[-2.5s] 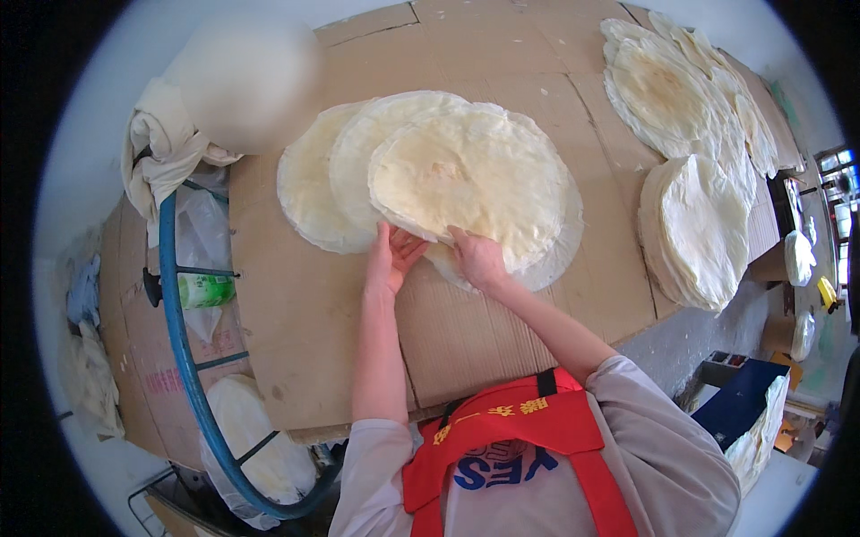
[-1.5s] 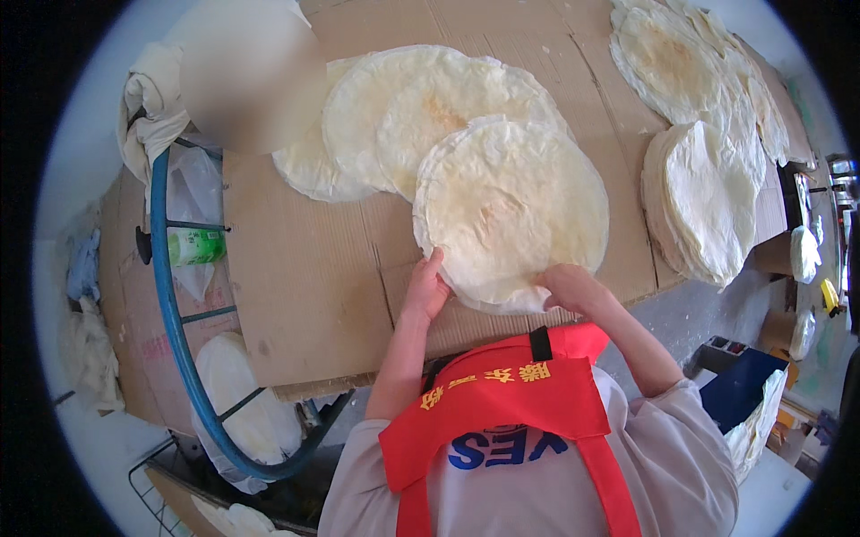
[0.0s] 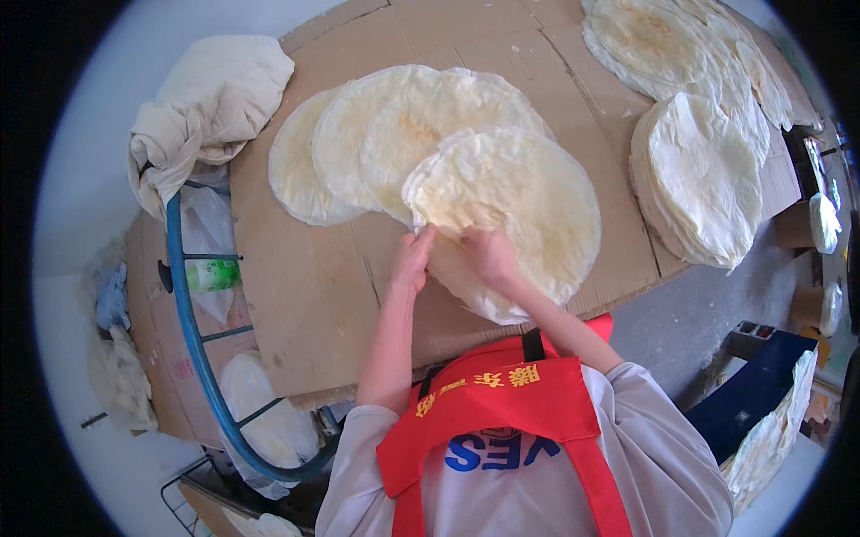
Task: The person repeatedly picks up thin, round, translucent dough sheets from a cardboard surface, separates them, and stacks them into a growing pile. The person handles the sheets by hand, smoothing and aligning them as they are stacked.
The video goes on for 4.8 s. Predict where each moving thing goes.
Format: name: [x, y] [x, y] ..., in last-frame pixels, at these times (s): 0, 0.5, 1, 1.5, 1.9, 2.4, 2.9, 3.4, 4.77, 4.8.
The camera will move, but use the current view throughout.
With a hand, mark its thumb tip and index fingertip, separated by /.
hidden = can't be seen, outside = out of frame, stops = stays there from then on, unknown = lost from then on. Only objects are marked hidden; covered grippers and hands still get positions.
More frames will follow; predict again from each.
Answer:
stack of round dough sheets with browned spot: [508, 217] [615, 95] [494, 218] [494, 224] [500, 199] [457, 241] [450, 246] [549, 193] [504, 189] [524, 180]
left hand: [430, 230]/[434, 227] [384, 292]/[391, 292] [414, 278]/[428, 272] [433, 264]/[441, 265] [369, 297]/[373, 296] [383, 296]/[386, 299] [382, 285]/[389, 275] [387, 288]/[392, 280] [369, 258]/[376, 257] [372, 256]/[379, 255]
right hand: [472, 243]/[469, 235] [648, 9]/[637, 7] [495, 296]/[488, 291] [443, 295]/[444, 255] [480, 176]/[461, 163] [439, 304]/[429, 293] [411, 304]/[403, 280] [600, 140]/[591, 146] [533, 158]/[529, 140] [549, 136]/[543, 119]

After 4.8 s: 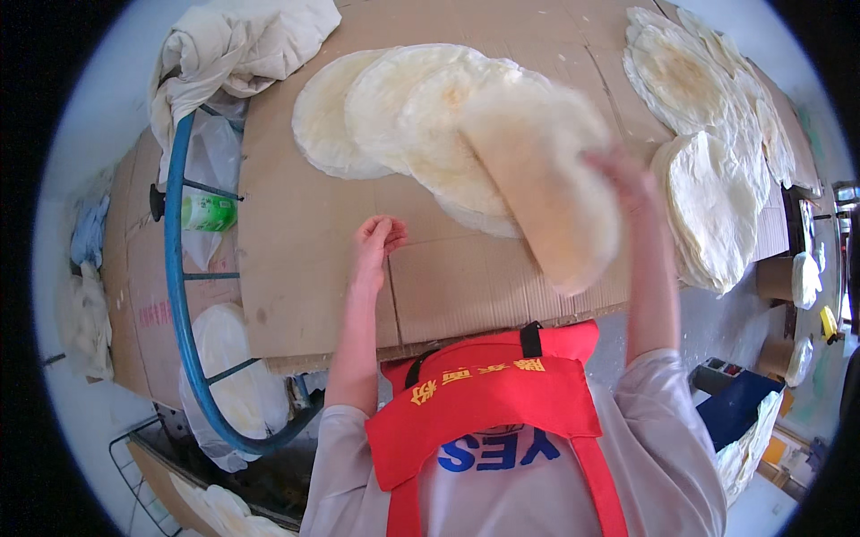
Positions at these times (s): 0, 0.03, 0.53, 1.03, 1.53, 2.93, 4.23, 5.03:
stack of round dough sheets with browned spot: [544, 177] [566, 172] [515, 97] [489, 128] [488, 130] [489, 131] [528, 88] [489, 131]
left hand: [389, 219]/[396, 220] [392, 218]/[399, 218] [408, 169]/[404, 165] [419, 157]/[424, 158] [442, 187]/[441, 168] [440, 184]/[441, 178] [449, 190]/[439, 171] [449, 191]/[450, 199]
right hand: [582, 154]/[574, 139] [601, 138]/[594, 123] [489, 139]/[468, 115] [463, 175]/[450, 155] [466, 188]/[455, 158] [484, 149]/[480, 140] [552, 70]/[552, 62] [482, 196]/[465, 167]

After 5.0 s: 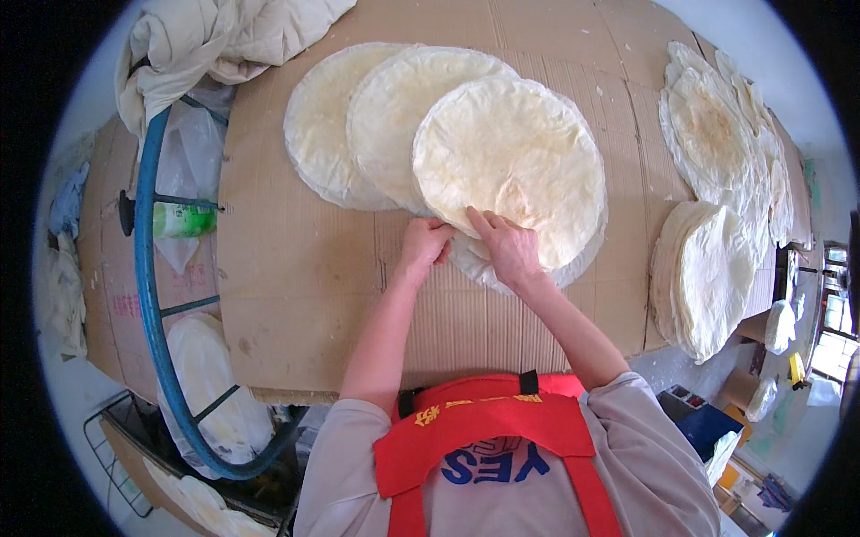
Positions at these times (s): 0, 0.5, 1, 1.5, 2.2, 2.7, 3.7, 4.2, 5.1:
stack of round dough sheets with browned spot: [509, 170] [533, 146] [621, 110] [531, 246] [487, 277] [536, 282] [539, 282] [535, 283] [689, 245]
left hand: [454, 228]/[453, 237] [453, 228]/[442, 201] [459, 209]/[475, 210] [457, 267]/[451, 246] [403, 272]/[401, 257] [443, 292]/[454, 289] [443, 283]/[461, 279] [467, 288]/[471, 282] [436, 277]/[439, 273]
right hand: [490, 242]/[476, 208] [560, 150]/[558, 133] [735, 109]/[725, 88] [571, 307]/[569, 290] [561, 280]/[567, 264] [488, 300]/[514, 253] [494, 312]/[494, 290] [473, 313]/[487, 281] [792, 227]/[794, 203]

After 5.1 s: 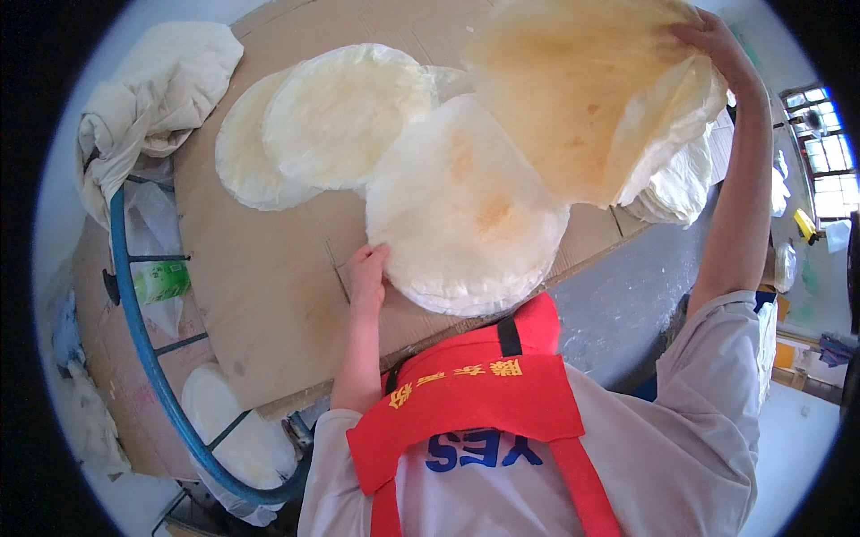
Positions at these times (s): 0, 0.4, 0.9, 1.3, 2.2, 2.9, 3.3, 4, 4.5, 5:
stack of round dough sheets with browned spot: [591, 101] [675, 52] [529, 133] [536, 132] [492, 38] [419, 224] [419, 228] [415, 239] [421, 239] [421, 250]
left hand: [384, 245]/[387, 242] [342, 261]/[345, 253] [442, 220]/[365, 147] [443, 130]/[433, 80] [381, 30]/[387, 6] [351, 298]/[353, 293] [350, 288]/[348, 284] [348, 290]/[338, 277] [345, 284]/[336, 272] [356, 306]/[339, 295]
right hand: [678, 26]/[669, 8] outside [566, 35]/[555, 32] [596, 80]/[583, 78] [590, 38]/[564, 16] [461, 297]/[439, 282] [464, 312]/[440, 291] [501, 209]/[482, 203] [490, 211]/[481, 200] [479, 196]/[477, 171]

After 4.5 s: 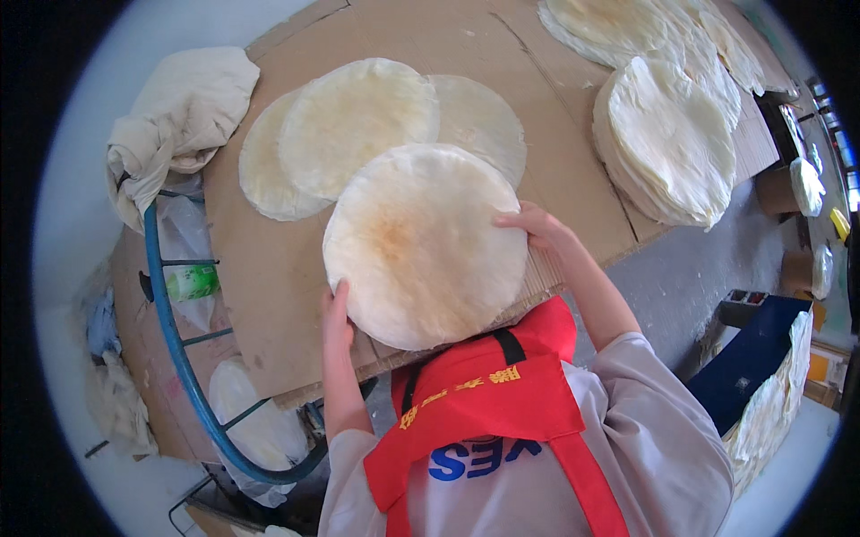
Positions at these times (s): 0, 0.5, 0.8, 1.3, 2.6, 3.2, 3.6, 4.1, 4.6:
stack of round dough sheets with browned spot: [425, 246] [425, 259] [425, 252] [416, 250] [693, 79] [657, 140] [682, 137] [671, 132] [671, 132]
left hand: [357, 288]/[351, 277] [366, 308]/[353, 298] [362, 304]/[349, 293] [341, 289]/[327, 275] outside [592, 93]/[594, 68] [641, 158]/[653, 139] [315, 238]/[321, 238] [334, 183]/[347, 188]
right hand: [494, 217]/[488, 206] [481, 202]/[483, 177] [479, 190]/[483, 172] [479, 203]/[489, 183] [791, 111]/[781, 103] [719, 181]/[722, 180] [743, 157]/[751, 149] [521, 149]/[513, 141] [378, 177]/[374, 168]

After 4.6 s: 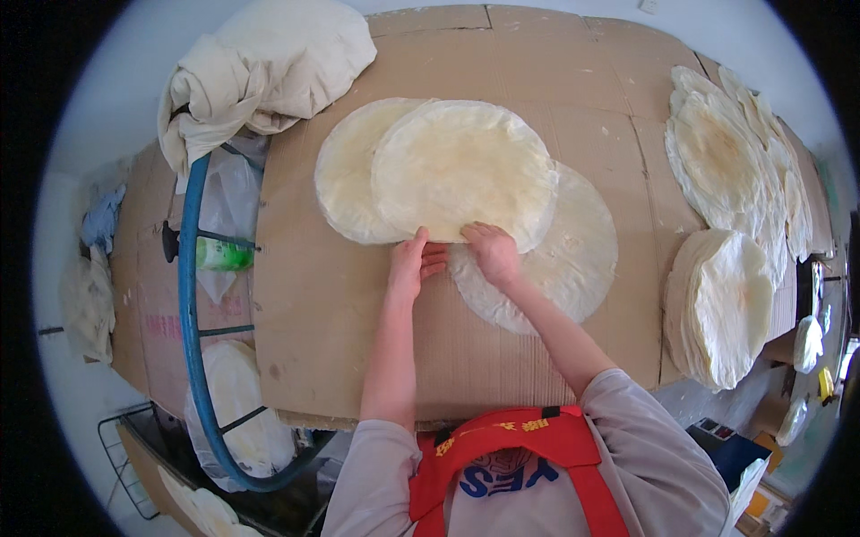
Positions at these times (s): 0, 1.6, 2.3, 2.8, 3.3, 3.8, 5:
batch of pale round dough sheets: [462, 175] [481, 277] [481, 276] [478, 276] [477, 283] [475, 276] [478, 284]
left hand: [420, 227]/[429, 236] [417, 310]/[423, 315] [427, 310]/[430, 315] [427, 311]/[424, 306] [431, 320]/[433, 309] [431, 339]/[440, 318] [420, 329]/[422, 336]
right hand: [469, 244]/[467, 232] [446, 337]/[447, 309] [478, 287]/[479, 277] [617, 109]/[611, 114] [449, 337]/[442, 317] [413, 305]/[412, 281] [447, 333]/[432, 311]

